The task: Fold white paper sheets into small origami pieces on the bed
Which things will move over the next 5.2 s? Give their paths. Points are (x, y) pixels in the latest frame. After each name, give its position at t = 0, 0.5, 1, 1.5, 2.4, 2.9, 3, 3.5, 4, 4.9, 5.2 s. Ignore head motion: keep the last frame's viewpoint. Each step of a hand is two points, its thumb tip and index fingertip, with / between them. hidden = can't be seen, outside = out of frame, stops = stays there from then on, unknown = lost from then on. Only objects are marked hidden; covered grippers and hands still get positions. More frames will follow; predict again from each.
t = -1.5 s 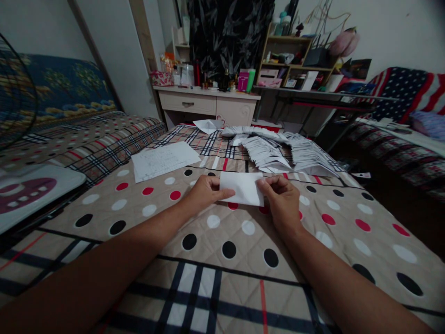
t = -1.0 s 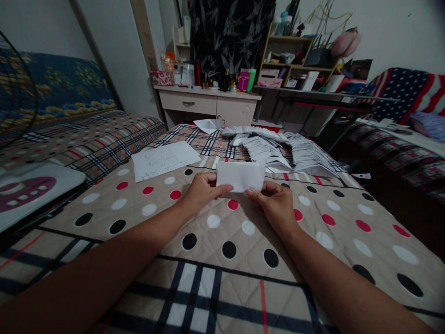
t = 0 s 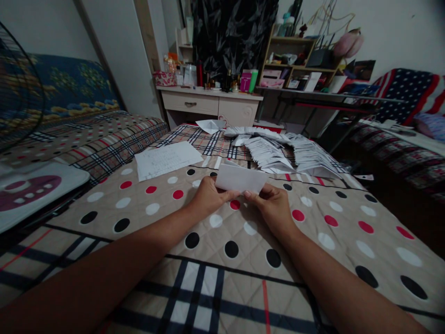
small folded white paper: (241, 179) (244, 179) (243, 188) (241, 188) (241, 190) (239, 194) (239, 198) (238, 202) (241, 201) (249, 202) (237, 202)
left hand: (242, 194)/(237, 188) (237, 180)/(235, 188) (236, 185)/(232, 186) (229, 175)/(228, 184) (230, 177)/(226, 178) (230, 179)/(220, 178) (229, 182)/(221, 177) (229, 190)/(234, 191) (240, 206)/(235, 192) unknown
right hand: (244, 192)/(245, 189) (245, 191)/(252, 187) (254, 185)/(255, 194) (258, 183)/(256, 186) (257, 183)/(266, 188) (256, 185)/(268, 186) (254, 188)/(263, 188) (254, 197)/(253, 195) (253, 196)/(253, 196) (206, 197)/(225, 174) (247, 206)/(249, 188)

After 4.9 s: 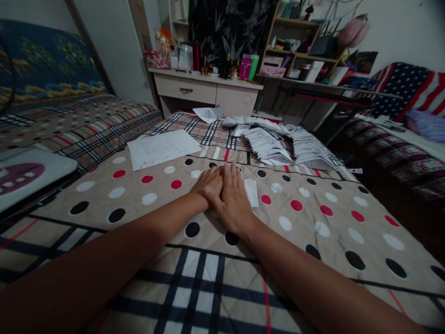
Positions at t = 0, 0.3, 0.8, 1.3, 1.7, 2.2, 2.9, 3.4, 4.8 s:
small folded white paper: (250, 192) (237, 193) (242, 194) (237, 191) (240, 191) (250, 173) (248, 175) (241, 198) (251, 184)
right hand: (206, 187)/(225, 164) (247, 197)/(248, 178) (248, 198)/(249, 179) (246, 196)/(254, 172) (251, 188)/(254, 186) (252, 187)/(254, 181) (261, 179)/(258, 195) (261, 184)/(259, 193) (263, 185)/(263, 185)

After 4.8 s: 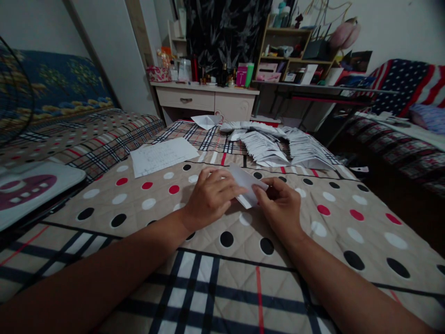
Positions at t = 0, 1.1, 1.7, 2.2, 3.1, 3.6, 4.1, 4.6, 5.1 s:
left hand: (233, 196)/(246, 192) (237, 210)/(241, 211) (236, 201)/(221, 204) (237, 199)/(222, 202) (236, 206)/(225, 207) (231, 197)/(222, 203) (229, 196)/(218, 201) (233, 200)/(244, 194) (237, 210)/(242, 194)
right hand: (255, 186)/(256, 186) (254, 203)/(254, 202) (254, 204)/(254, 202) (254, 204)/(254, 204) (250, 205)/(253, 204) (251, 205)/(254, 205) (249, 205)/(255, 206) (250, 204)/(255, 205) (253, 202)/(256, 202)

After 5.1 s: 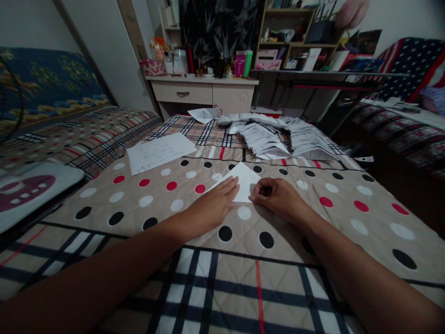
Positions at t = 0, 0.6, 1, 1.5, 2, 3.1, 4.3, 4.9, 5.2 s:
small folded white paper: (242, 182) (240, 187) (240, 187) (236, 183) (233, 180) (233, 180) (234, 179) (230, 175) (237, 179)
left hand: (236, 205)/(241, 188) (223, 190)/(228, 191) (230, 196)/(230, 196) (227, 197)/(232, 197) (232, 197)/(229, 201) (234, 198)/(238, 188) (227, 190)/(238, 192) (224, 191)/(232, 199) (225, 191)/(241, 194)
right hand: (252, 196)/(256, 196) (261, 189)/(257, 186) (264, 190)/(254, 182) (248, 201)/(237, 201) (242, 187)/(246, 192) (241, 183)/(246, 180) (241, 182)/(249, 183) (242, 187)/(235, 187) (243, 208)/(232, 196)

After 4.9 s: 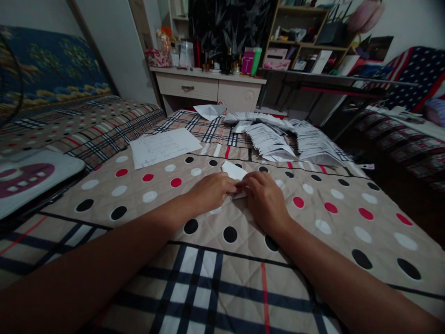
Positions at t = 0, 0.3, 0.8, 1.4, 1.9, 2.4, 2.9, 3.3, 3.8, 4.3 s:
small folded white paper: (236, 174) (244, 179) (245, 179) (246, 182) (247, 185) (242, 183) (242, 189) stops
left hand: (229, 191)/(237, 199) (230, 191)/(246, 194) (231, 190)/(247, 194) (240, 194)/(246, 192) (246, 183)/(243, 169) (244, 181)/(242, 169) (242, 192)/(240, 173) stops
right hand: (248, 187)/(241, 187) (248, 209)/(237, 196) (242, 209)/(230, 202) (241, 210)/(254, 194) (239, 207)/(252, 196) (253, 191)/(259, 195) (250, 191)/(254, 174) (249, 192)/(255, 174) (249, 192)/(256, 177) (250, 191)/(254, 173)

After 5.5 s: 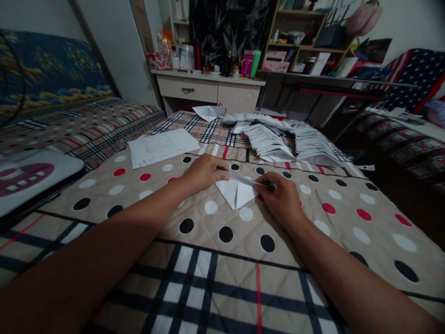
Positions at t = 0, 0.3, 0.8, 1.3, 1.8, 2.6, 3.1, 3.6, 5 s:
small folded white paper: (237, 190) (237, 188) (237, 188) (241, 190) (240, 189) (240, 190) (238, 187) (248, 174) (250, 175)
left hand: (227, 177)/(229, 173) (223, 175)/(227, 172) (228, 169)/(227, 169) (238, 194)/(232, 185) (236, 189)/(238, 174) (236, 190)/(234, 176) (229, 184)/(225, 173) (229, 156)/(220, 163) (237, 152)/(233, 157)
right hand: (259, 186)/(256, 183) (259, 187)/(250, 175) (259, 187)/(254, 176) (245, 192)/(252, 172) (245, 191)/(250, 174) (249, 190)/(251, 184) (249, 191)/(254, 176) (263, 181)/(268, 178) (261, 183)/(267, 181)

